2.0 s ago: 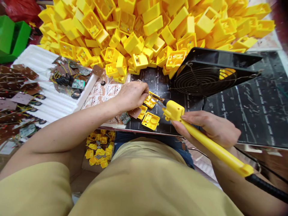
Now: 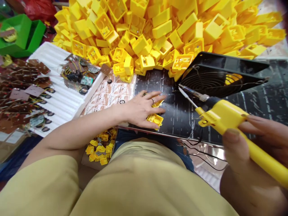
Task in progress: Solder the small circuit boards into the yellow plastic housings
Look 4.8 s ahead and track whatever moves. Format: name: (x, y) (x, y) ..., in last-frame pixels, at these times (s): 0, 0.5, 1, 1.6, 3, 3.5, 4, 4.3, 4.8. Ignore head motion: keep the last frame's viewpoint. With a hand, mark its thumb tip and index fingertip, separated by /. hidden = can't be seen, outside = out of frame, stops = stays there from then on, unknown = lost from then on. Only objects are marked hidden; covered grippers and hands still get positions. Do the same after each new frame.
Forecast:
yellow soldering gun: hidden hidden (203, 98) (178, 104) (177, 104) (169, 102) (161, 104) (164, 104) (169, 103)
yellow plastic housing: hidden hidden (161, 107) (161, 117) (165, 119) (156, 119) (158, 120) (159, 120) (161, 120)
yellow plastic housing: hidden hidden (140, 94) (134, 88) stops
yellow plastic housing: hidden hidden hidden (107, 88) (107, 88) (107, 88) (107, 88) (117, 93) (134, 89)
yellow plastic housing: hidden hidden (142, 106) (141, 106) (138, 114) (142, 112) (148, 117) (151, 117) (151, 116)
yellow plastic housing: hidden hidden hidden (116, 101) hidden (119, 110) (128, 112) stops
left hand: (156, 122)/(163, 110) (123, 81)/(122, 72) (146, 114)/(146, 99) (144, 111)/(147, 102) (138, 119)/(145, 113) (121, 117)/(121, 100) (124, 103)/(120, 90) (123, 97)/(122, 88) (111, 59)/(107, 62)

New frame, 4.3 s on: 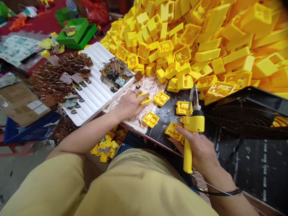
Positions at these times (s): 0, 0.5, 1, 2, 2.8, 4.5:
yellow soldering gun: (194, 124) (200, 125) (193, 118) hidden (180, 144) (195, 139)
yellow plastic housing: (182, 138) (185, 139) (187, 139) (191, 139) stops
yellow plastic housing: (144, 98) (164, 100) stops
left hand: (148, 103)/(149, 95) (148, 67)/(142, 68) (136, 61)/(135, 65) (147, 117)/(147, 118) (148, 116)/(149, 118) (151, 107)/(152, 108)
right hand: (172, 136)/(175, 127) (172, 136)/(180, 125) (161, 135)/(169, 122) unknown

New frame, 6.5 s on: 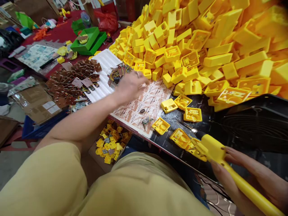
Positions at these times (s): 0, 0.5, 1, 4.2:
yellow plastic housing: (197, 149) (197, 149) (192, 145) (194, 142)
yellow plastic housing: (180, 139) (180, 139) (181, 135) (175, 131)
left hand: (147, 89)/(149, 88) (131, 16)/(123, 24) unknown

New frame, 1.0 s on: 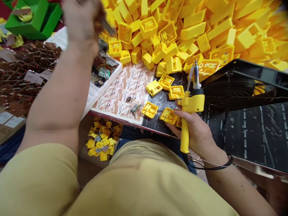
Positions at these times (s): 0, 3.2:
yellow plastic housing: (169, 116) (162, 113)

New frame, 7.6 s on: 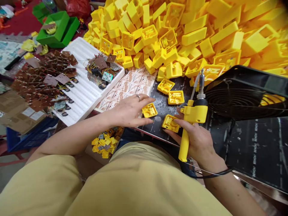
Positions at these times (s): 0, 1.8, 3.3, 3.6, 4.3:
yellow soldering gun: (195, 114) hidden (178, 133) (196, 137) hidden
yellow plastic housing: (149, 110) (155, 116) stops
left hand: (149, 116)/(152, 100) (141, 110)/(142, 112) (150, 108)/(149, 108) (151, 108)/(149, 109) (151, 110)/(150, 111)

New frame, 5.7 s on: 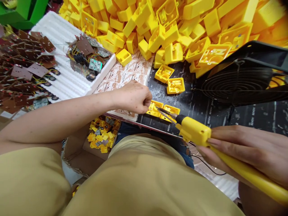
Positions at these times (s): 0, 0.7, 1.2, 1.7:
yellow soldering gun: (195, 131) (199, 127) (210, 106) hidden
left hand: (143, 106)/(143, 109) (144, 107)/(143, 109) (136, 86)/(139, 76) outside
right hand: (196, 143)/(206, 148) (204, 142)/(213, 140) (185, 122)/(182, 115) unknown

